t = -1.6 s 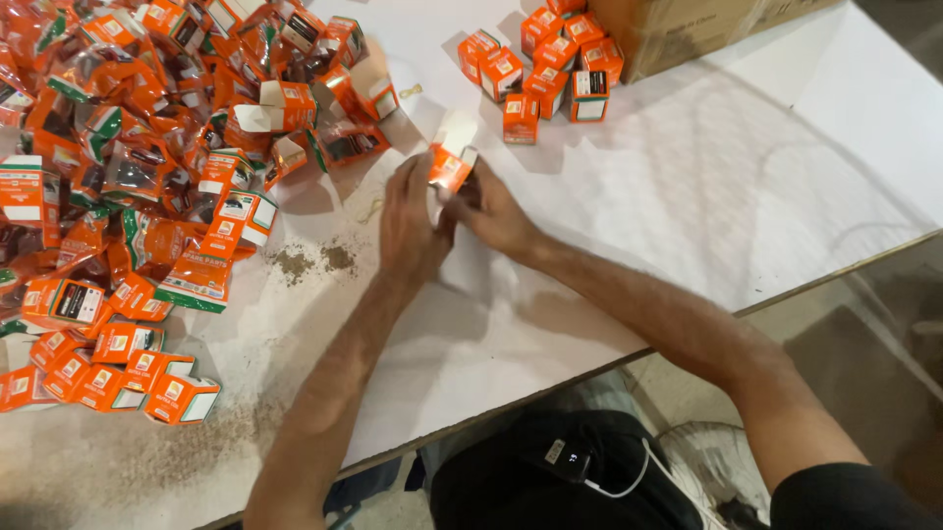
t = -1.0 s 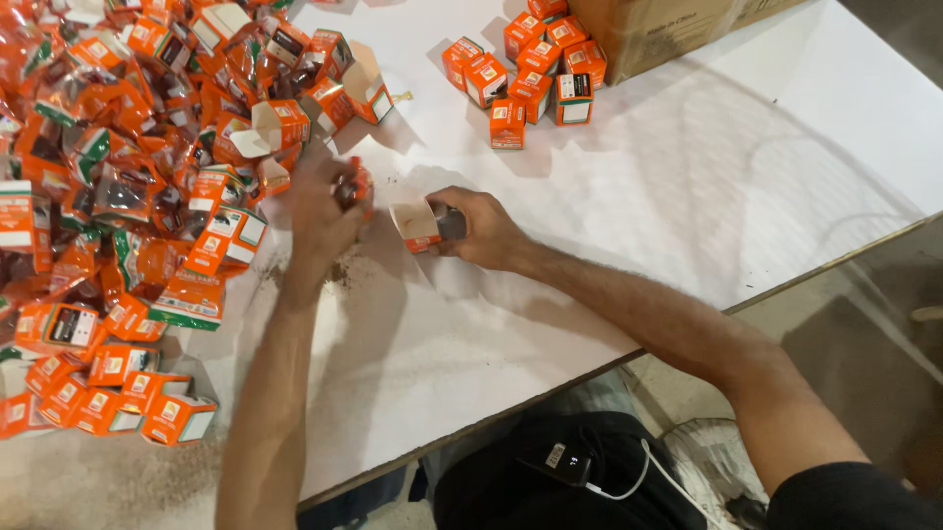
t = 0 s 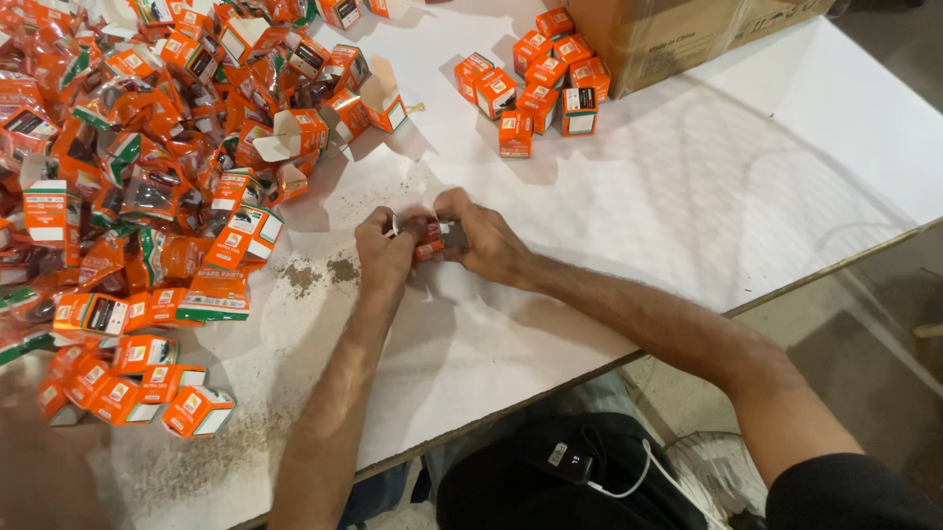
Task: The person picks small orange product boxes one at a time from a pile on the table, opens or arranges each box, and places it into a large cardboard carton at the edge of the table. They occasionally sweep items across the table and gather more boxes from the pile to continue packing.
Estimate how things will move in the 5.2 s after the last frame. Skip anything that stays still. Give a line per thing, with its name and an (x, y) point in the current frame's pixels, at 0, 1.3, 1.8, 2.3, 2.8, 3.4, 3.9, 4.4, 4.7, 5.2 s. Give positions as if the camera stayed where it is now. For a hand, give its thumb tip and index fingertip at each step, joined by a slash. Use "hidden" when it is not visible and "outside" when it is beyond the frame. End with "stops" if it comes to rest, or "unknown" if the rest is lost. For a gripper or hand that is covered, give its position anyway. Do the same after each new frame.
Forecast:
small orange product box: (429, 238) (334, 281) (275, 325) (347, 167) stops
small orange product box: (383, 103) (383, 103) (383, 103) (332, 126) (384, 226) (373, 254) (382, 261) (369, 259) stops
orange and green plastic parts packet: (290, 181) (290, 181) (290, 181) (290, 181) (253, 204) (289, 253) (358, 257) (340, 247) (345, 251) hidden
left hand: (420, 219)/(414, 227) (384, 265)/(380, 248) (347, 305)/(352, 288) (347, 156)/(329, 137) (254, 189)/(242, 192) (312, 254)/(295, 242) (362, 251)/(358, 239) (356, 240)/(359, 230) (344, 237)/(352, 239) (361, 270)/(361, 243)
right hand: (437, 254)/(436, 208) (394, 273)/(397, 237) (357, 302)/(337, 275) (379, 245)/(377, 191) (381, 249)/(379, 200) (373, 281)/(366, 243) (369, 283)/(359, 244) (378, 273)/(353, 236) (388, 269)/(357, 239) (383, 268)/(375, 236)

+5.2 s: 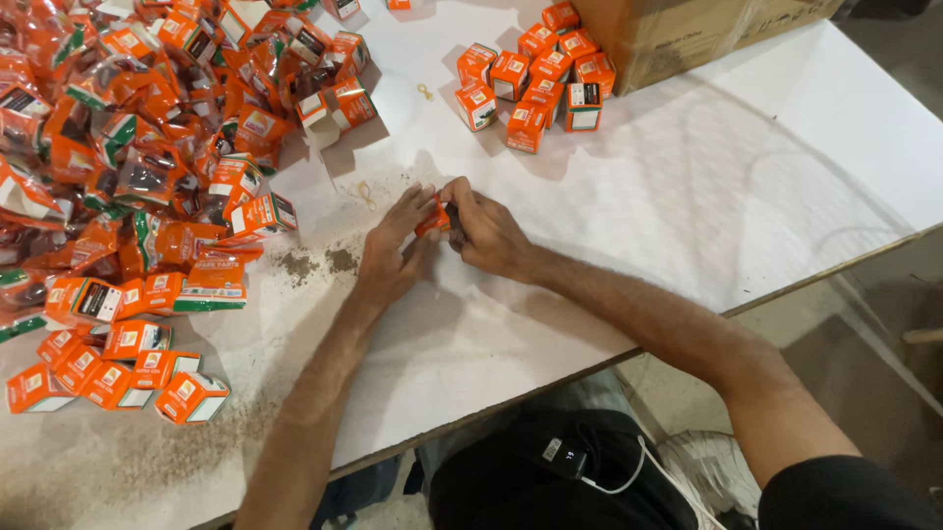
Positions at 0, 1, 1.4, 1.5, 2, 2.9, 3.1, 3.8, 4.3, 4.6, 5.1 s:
small orange product box: (435, 219) (494, 99) stops
small orange product box: (264, 215) (274, 209) (430, 187) (413, 206) (414, 219) (427, 224) (419, 233) (419, 234) (422, 225) (430, 229) (484, 129)
small orange product box: (233, 180) (233, 180) (233, 180) (233, 180) (233, 180) (233, 180) (233, 180) (233, 180) (233, 180) (233, 180) (264, 184)
orange and green plastic parts packet: hidden hidden hidden hidden (278, 160) (412, 217) (415, 228) hidden hidden hidden hidden
left hand: (433, 234)/(435, 203) (310, 228)/(283, 195) (289, 141)/(279, 98) (293, 147)/(232, 92) (282, 169)/(269, 154) (413, 218)/(378, 184) (416, 213)/(422, 204) (410, 219)/(414, 207) (421, 237)/(416, 226) (430, 250)/(423, 243) (291, 201)/(249, 167)
right hand: (453, 234)/(448, 197) (431, 210)/(426, 152) (427, 215)/(436, 153) (419, 233)/(416, 176) (414, 243)/(411, 203) (427, 245)/(417, 208) (431, 249)/(423, 195) (439, 244)/(427, 213) (435, 244)/(434, 203) (441, 244)/(427, 210) (430, 222)/(427, 169)

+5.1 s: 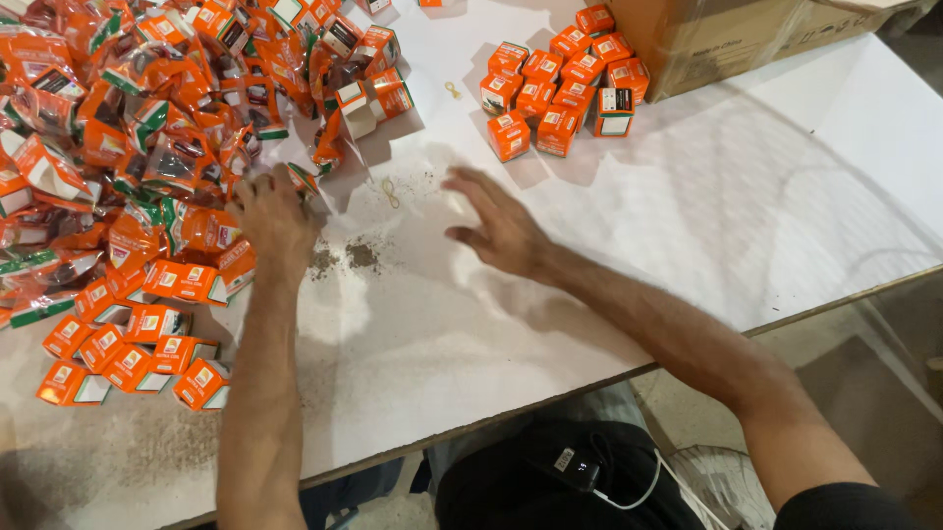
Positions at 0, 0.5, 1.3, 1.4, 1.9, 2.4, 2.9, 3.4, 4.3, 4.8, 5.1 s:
small orange product box: (292, 183) (456, 205) (456, 241) (459, 239) (459, 244) (447, 239) (442, 249) (438, 247) (444, 246) (479, 126) (479, 126)
small orange product box: (354, 106) (354, 106) (354, 106) (354, 106) (354, 106) (354, 106) (354, 106) (354, 106) (354, 106) (362, 105) (419, 195)
small orange product box: (389, 94) (389, 94) (389, 94) (389, 94) (389, 94) (389, 94) (389, 94) (389, 94) (389, 94) (389, 94) (424, 137)
orange and green plastic parts packet: (329, 143) (340, 131) (438, 228) (440, 219) (442, 227) (439, 231) hidden hidden hidden hidden hidden
left hand: (314, 200)/(276, 164) (340, 138)/(332, 98) (432, 246)/(434, 219) (445, 244)/(440, 213) (435, 227)/(423, 212) (431, 241)/(430, 229) (438, 232)/(428, 230) (430, 233)/(433, 217) (438, 275)/(436, 252) (366, 131)/(352, 117) (408, 203)/(416, 192)
right hand: (451, 227)/(451, 174) (449, 233)/(448, 185) (447, 263)/(445, 220) (449, 259)/(443, 220) (448, 263)/(436, 219) (449, 266)/(442, 216) (454, 260)/(437, 221) (455, 263)/(446, 228) (450, 264)/(430, 218) (462, 232)/(443, 181) (447, 238)/(438, 177)

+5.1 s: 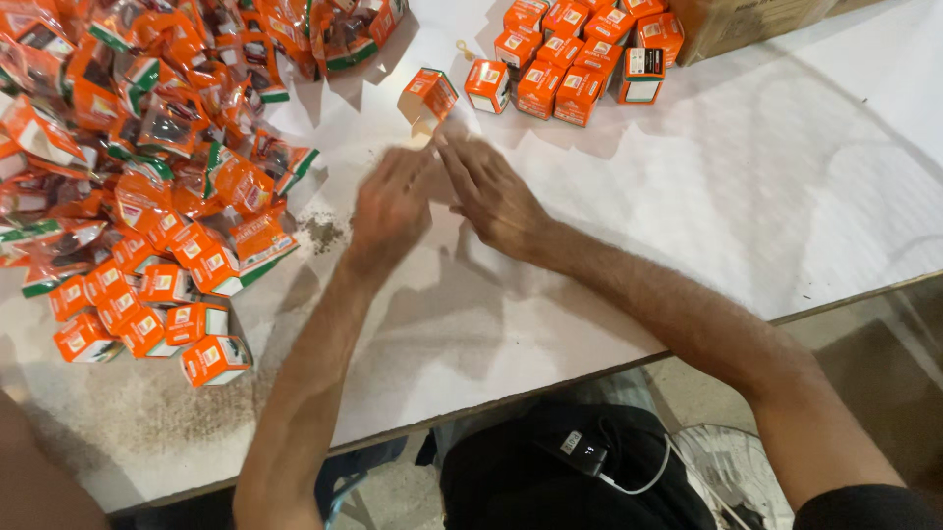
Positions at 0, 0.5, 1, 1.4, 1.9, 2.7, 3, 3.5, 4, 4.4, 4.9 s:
small orange product box: (420, 165) (453, 196) (468, 212) (468, 212) (455, 212) (453, 215) (448, 213) (455, 215) (459, 212) (489, 98) (512, 73)
small orange product box: (429, 97) (402, 56) (402, 56) (402, 56) (402, 56) (402, 56) (402, 56) (402, 56) (402, 56) (402, 56) (451, 116)
orange and green plastic parts packet: (286, 165) (270, 161) (451, 200) (455, 206) (450, 205) (450, 212) hidden hidden hidden hidden hidden
left hand: (413, 171)/(421, 159) (358, 188)/(330, 165) (454, 222)/(444, 177) (455, 207)/(458, 187) (451, 190)/(448, 192) (456, 194)/(460, 186) (425, 196)/(431, 203) (450, 232)/(453, 199) (452, 239)/(456, 218) (421, 126)/(403, 76) (462, 139)/(437, 79)
right hand: (454, 209)/(445, 143) (462, 220)/(451, 171) (465, 231)/(452, 178) (462, 235)/(451, 177) (459, 233)/(449, 180) (469, 231)/(459, 164) (472, 230)/(444, 190) (467, 230)/(472, 185) (459, 237)/(462, 181) (487, 124)/(490, 75) (460, 139)/(458, 114)

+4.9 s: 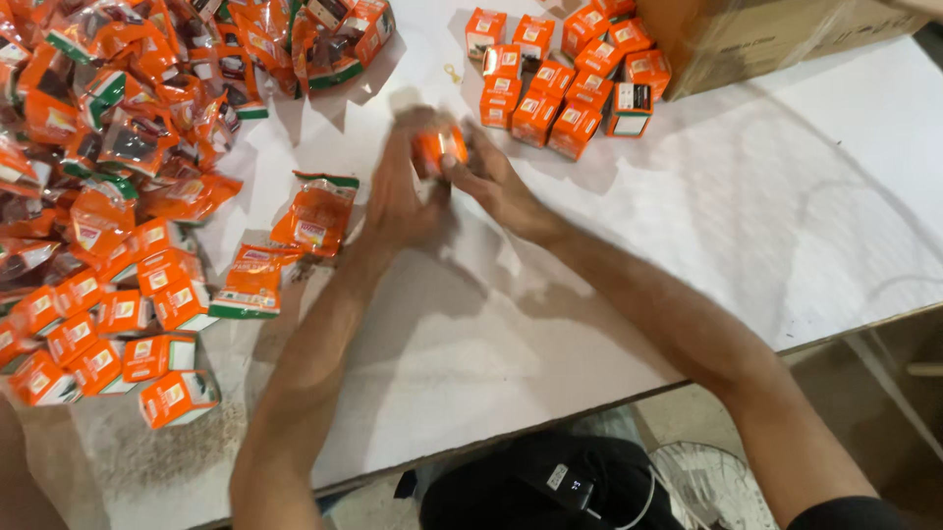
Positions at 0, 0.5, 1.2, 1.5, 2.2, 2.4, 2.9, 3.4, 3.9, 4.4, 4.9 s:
small orange product box: (438, 146) (446, 244) (457, 249) (438, 236) (437, 240) (443, 245) (450, 233) (490, 128) stops
small orange product box: hidden hidden hidden hidden hidden hidden hidden hidden hidden (113, 103) (450, 214)
orange and green plastic parts packet: (317, 212) (359, 202) (440, 238) (427, 228) hidden hidden hidden hidden hidden hidden hidden
orange and green plastic parts packet: (252, 281) (252, 281) (252, 281) (252, 281) (252, 281) (252, 281) (252, 281) (276, 257) (384, 212) (370, 200) (370, 200)
left hand: (447, 169)/(424, 109) (362, 214)/(357, 184) (423, 249)/(423, 234) (424, 229)/(414, 191) (429, 223)/(428, 217) (427, 228)/(431, 204) (441, 256)/(440, 240) (311, 255)/(264, 230) (121, 136)/(23, 87) (125, 129)/(105, 84) (402, 234)/(379, 190)
right hand: (446, 168)/(443, 141) (443, 269)/(445, 216) (443, 275)/(440, 229) (446, 268)/(446, 204) (459, 258)/(449, 219) (458, 260)/(455, 238) (454, 257)/(459, 216) (443, 225)/(437, 158) (422, 224)/(386, 201) (369, 254)/(377, 156) (442, 238)/(463, 145)

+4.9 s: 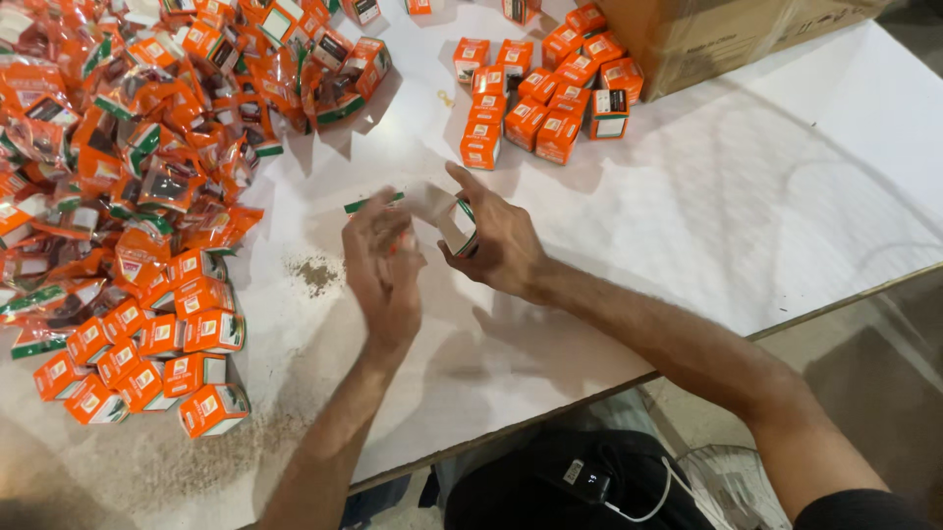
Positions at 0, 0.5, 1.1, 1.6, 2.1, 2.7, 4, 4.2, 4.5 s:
small orange product box: (451, 224) (458, 234) (438, 250) (440, 239) (447, 245) (452, 248) (439, 249) stops
orange and green plastic parts packet: (374, 209) (374, 209) (374, 209) (389, 219) (408, 235) (435, 233) (437, 248) (432, 242) (429, 244)
left hand: (408, 244)/(385, 207) (450, 247)/(448, 229) (405, 221)/(415, 221) (402, 226)/(380, 221) (411, 235)/(391, 244) (438, 229)/(430, 221) (434, 246)/(430, 227) (433, 233)/(426, 219) (393, 235)/(412, 229)
right hand: (446, 247)/(456, 160) (449, 255)/(486, 159) (466, 319)/(425, 198) (448, 266)/(448, 216) (451, 273)/(458, 233) (456, 268)/(458, 234) (449, 276)/(442, 213) (448, 273)/(449, 223) (450, 272)/(442, 242)

